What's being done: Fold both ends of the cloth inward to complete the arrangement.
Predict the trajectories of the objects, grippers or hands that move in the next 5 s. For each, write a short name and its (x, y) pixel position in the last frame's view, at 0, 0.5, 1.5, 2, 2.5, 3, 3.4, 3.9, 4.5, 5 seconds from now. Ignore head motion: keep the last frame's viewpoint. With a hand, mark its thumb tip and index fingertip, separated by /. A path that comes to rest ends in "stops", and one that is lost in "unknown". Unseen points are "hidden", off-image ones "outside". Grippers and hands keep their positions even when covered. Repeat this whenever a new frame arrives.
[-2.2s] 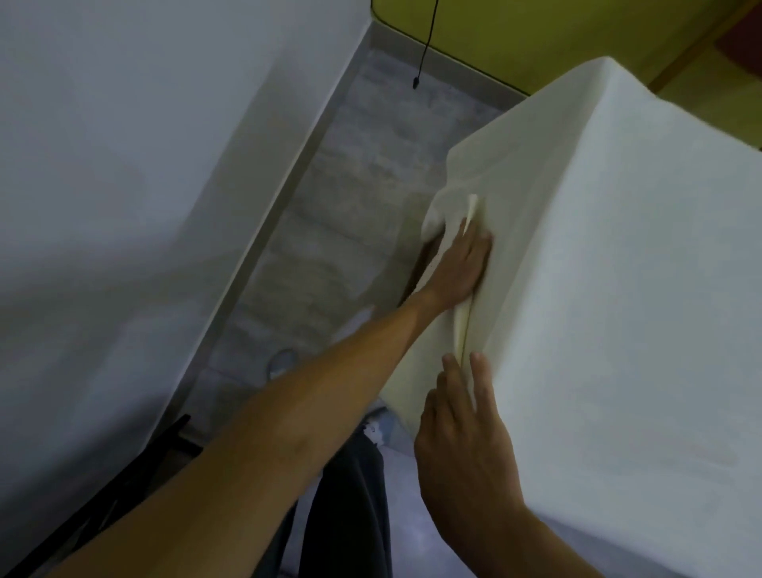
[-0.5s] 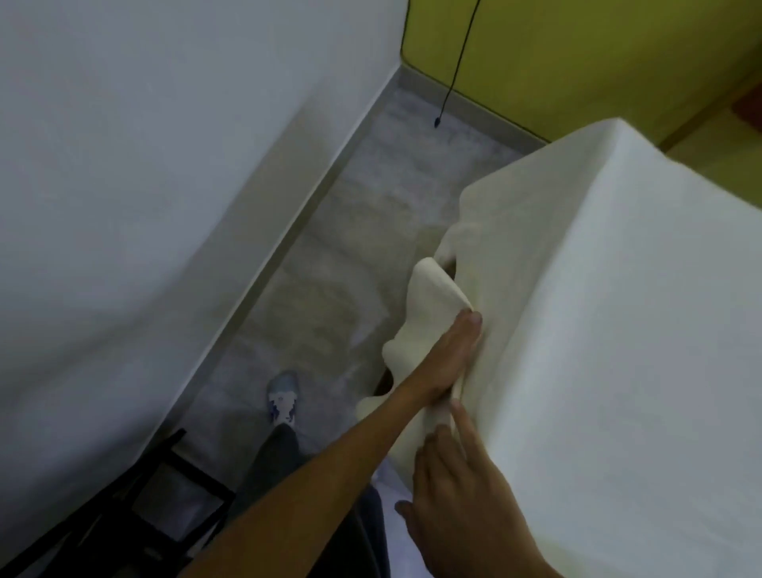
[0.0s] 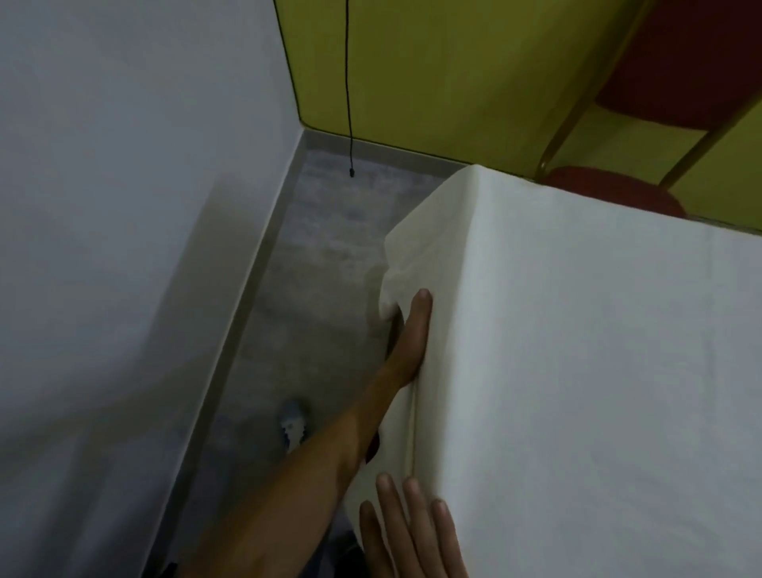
white tablecloth: (583, 381) (620, 336) outside outside outside outside outside outside outside outside
left hand: (426, 290)/(434, 294) (439, 214)/(437, 231) (580, 271)/(612, 241) (577, 271)/(619, 237) (625, 305)/(677, 287) (618, 194)/(620, 169) (745, 370)/outside (531, 288)/(585, 284) (457, 208)/(483, 188) (448, 202)/(446, 204)
right hand: (390, 521)/(391, 473) (441, 384)/(493, 332) (519, 382)/(553, 388) (626, 503)/(672, 555) (636, 442)/(695, 502) outside (731, 452)/outside (549, 357)/(607, 400) (503, 270)/(565, 299) (452, 186)/(480, 174)

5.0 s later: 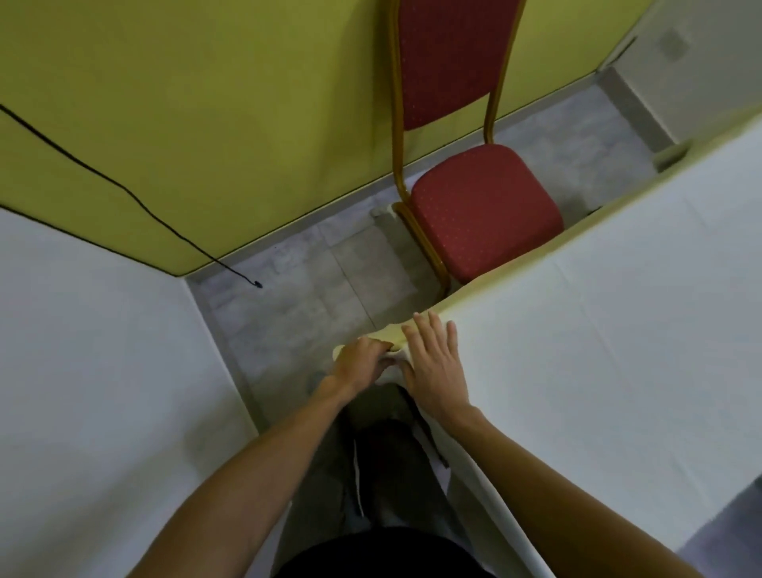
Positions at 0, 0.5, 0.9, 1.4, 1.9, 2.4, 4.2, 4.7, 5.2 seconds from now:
white tablecloth: (631, 346) (591, 355) (582, 365) (574, 369) (548, 396) (533, 401) (532, 374) (534, 391) (533, 363)
left hand: (397, 356)/(394, 352) (366, 380)/(362, 378) (336, 385)/(331, 385) (307, 395)/(305, 391) (287, 431)/(292, 412) (416, 461)/(426, 466) unknown

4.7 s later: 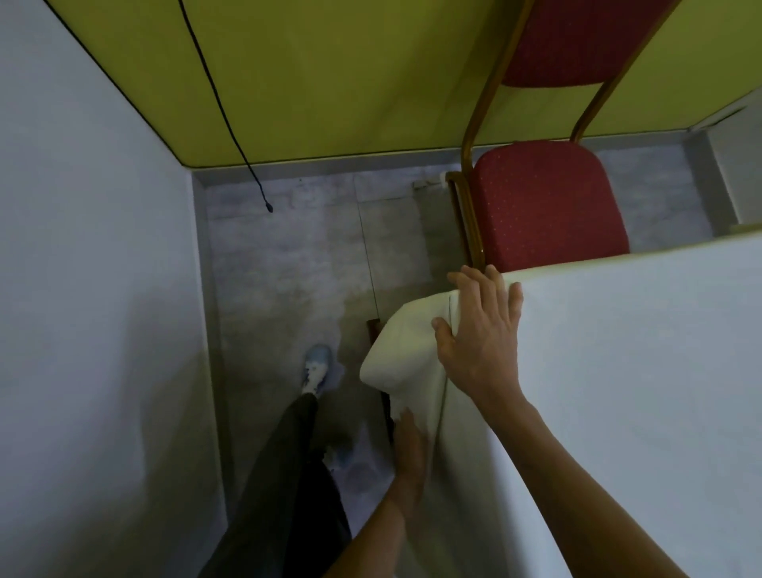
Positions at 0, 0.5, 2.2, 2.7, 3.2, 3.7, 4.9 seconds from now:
white tablecloth: (619, 405) (608, 374) (628, 356) (635, 345) (607, 365) (574, 365) outside
right hand: (435, 315)/(451, 277) (434, 309)/(449, 280) (441, 310)/(507, 263) (446, 310)/(512, 259) (447, 304)/(508, 264) (442, 308)/(504, 263) (648, 542)/(695, 551)

